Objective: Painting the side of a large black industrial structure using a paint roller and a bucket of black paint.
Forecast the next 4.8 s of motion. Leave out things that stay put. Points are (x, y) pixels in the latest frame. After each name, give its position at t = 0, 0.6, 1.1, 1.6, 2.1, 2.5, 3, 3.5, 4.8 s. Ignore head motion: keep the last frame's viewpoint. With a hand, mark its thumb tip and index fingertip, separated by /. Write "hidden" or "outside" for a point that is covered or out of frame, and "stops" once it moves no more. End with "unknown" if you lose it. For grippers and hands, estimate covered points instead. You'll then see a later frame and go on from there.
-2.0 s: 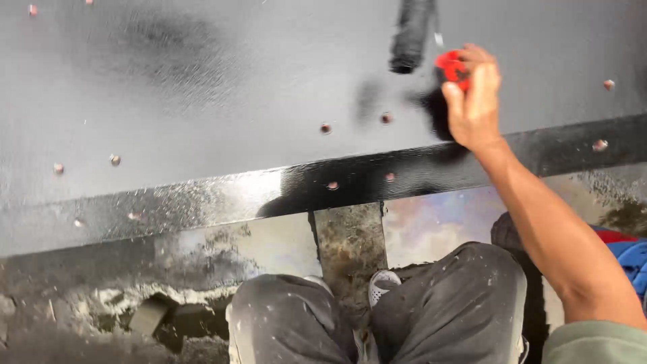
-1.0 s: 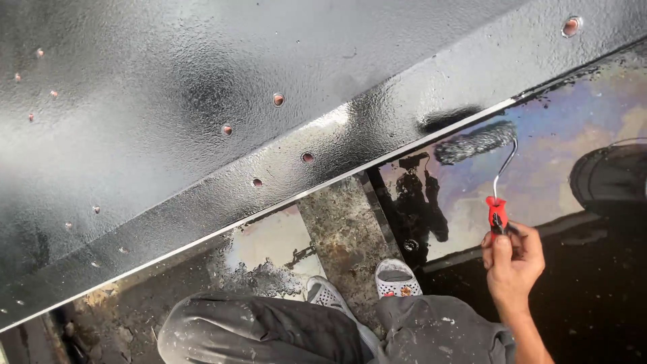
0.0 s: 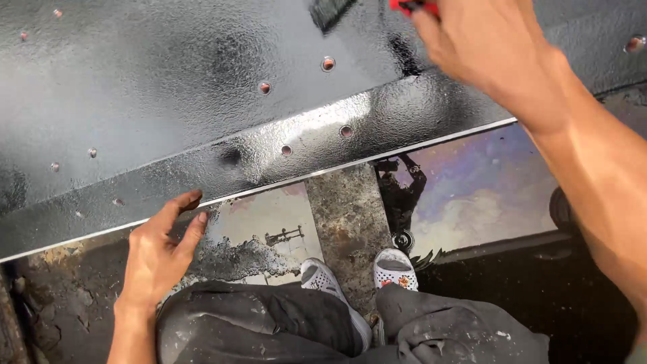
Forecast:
small paint roller with red handle: (543, 157) (564, 186) (504, 175) (445, 194) (549, 144) (550, 147) (484, 157) (407, 192) (463, 181)
left hand: (204, 216)/(196, 190) (261, 191)/(254, 158) (247, 215)/(248, 182) (254, 205)/(251, 177) (263, 217)/(254, 179) (262, 217)/(255, 179) (265, 221)/(256, 181) (267, 223)/(257, 181) (271, 224)/(258, 179)

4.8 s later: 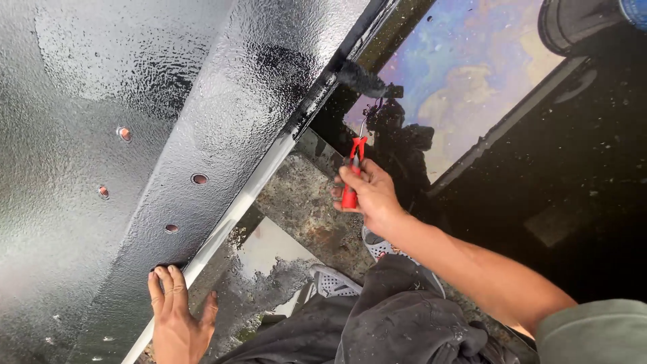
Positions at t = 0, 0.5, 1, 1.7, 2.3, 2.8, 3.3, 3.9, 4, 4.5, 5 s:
small paint roller with red handle: (362, 133) (396, 77) (341, 145) (352, 141) (327, 181) (314, 163) (326, 143) (300, 192) (303, 182) (304, 178) (295, 190)
right hand: (347, 162)/(348, 160) (372, 109)/(372, 113) (325, 176)/(326, 176) (329, 185)/(329, 186) (323, 214)/(324, 210) (312, 195)/(303, 192) (321, 180)/(317, 186) (302, 216)/(302, 215) (302, 218)/(304, 218) (310, 211)/(315, 207) (303, 224)/(311, 217)

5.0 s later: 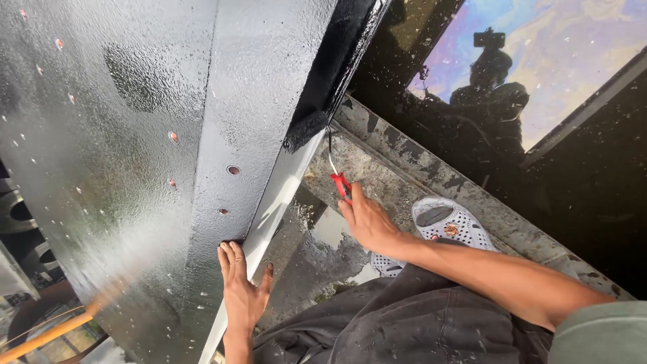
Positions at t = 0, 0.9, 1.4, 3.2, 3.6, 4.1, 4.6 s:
small paint roller with red handle: (334, 169) (394, 0) (339, 174) outside outside outside outside
right hand: (342, 203)/(352, 195) (374, 69)/(377, 77) (347, 207)/(354, 201) outside outside/(432, 1) outside outside

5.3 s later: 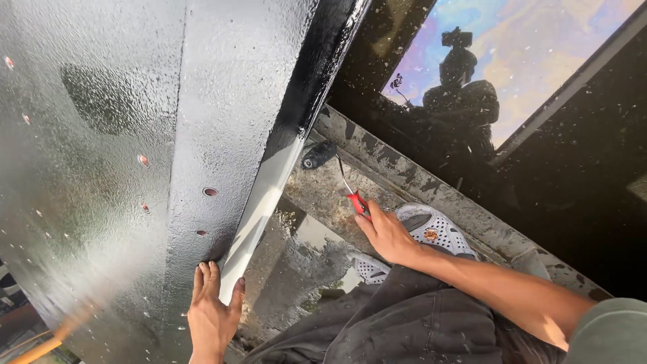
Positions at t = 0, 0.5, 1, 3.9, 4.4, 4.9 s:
small paint roller with red handle: (348, 188) (429, 6) (395, 118) hidden hidden (165, 187)
right hand: (357, 216)/(367, 206) (412, 22)/(412, 38) (391, 171)/(405, 174) outside outside outside

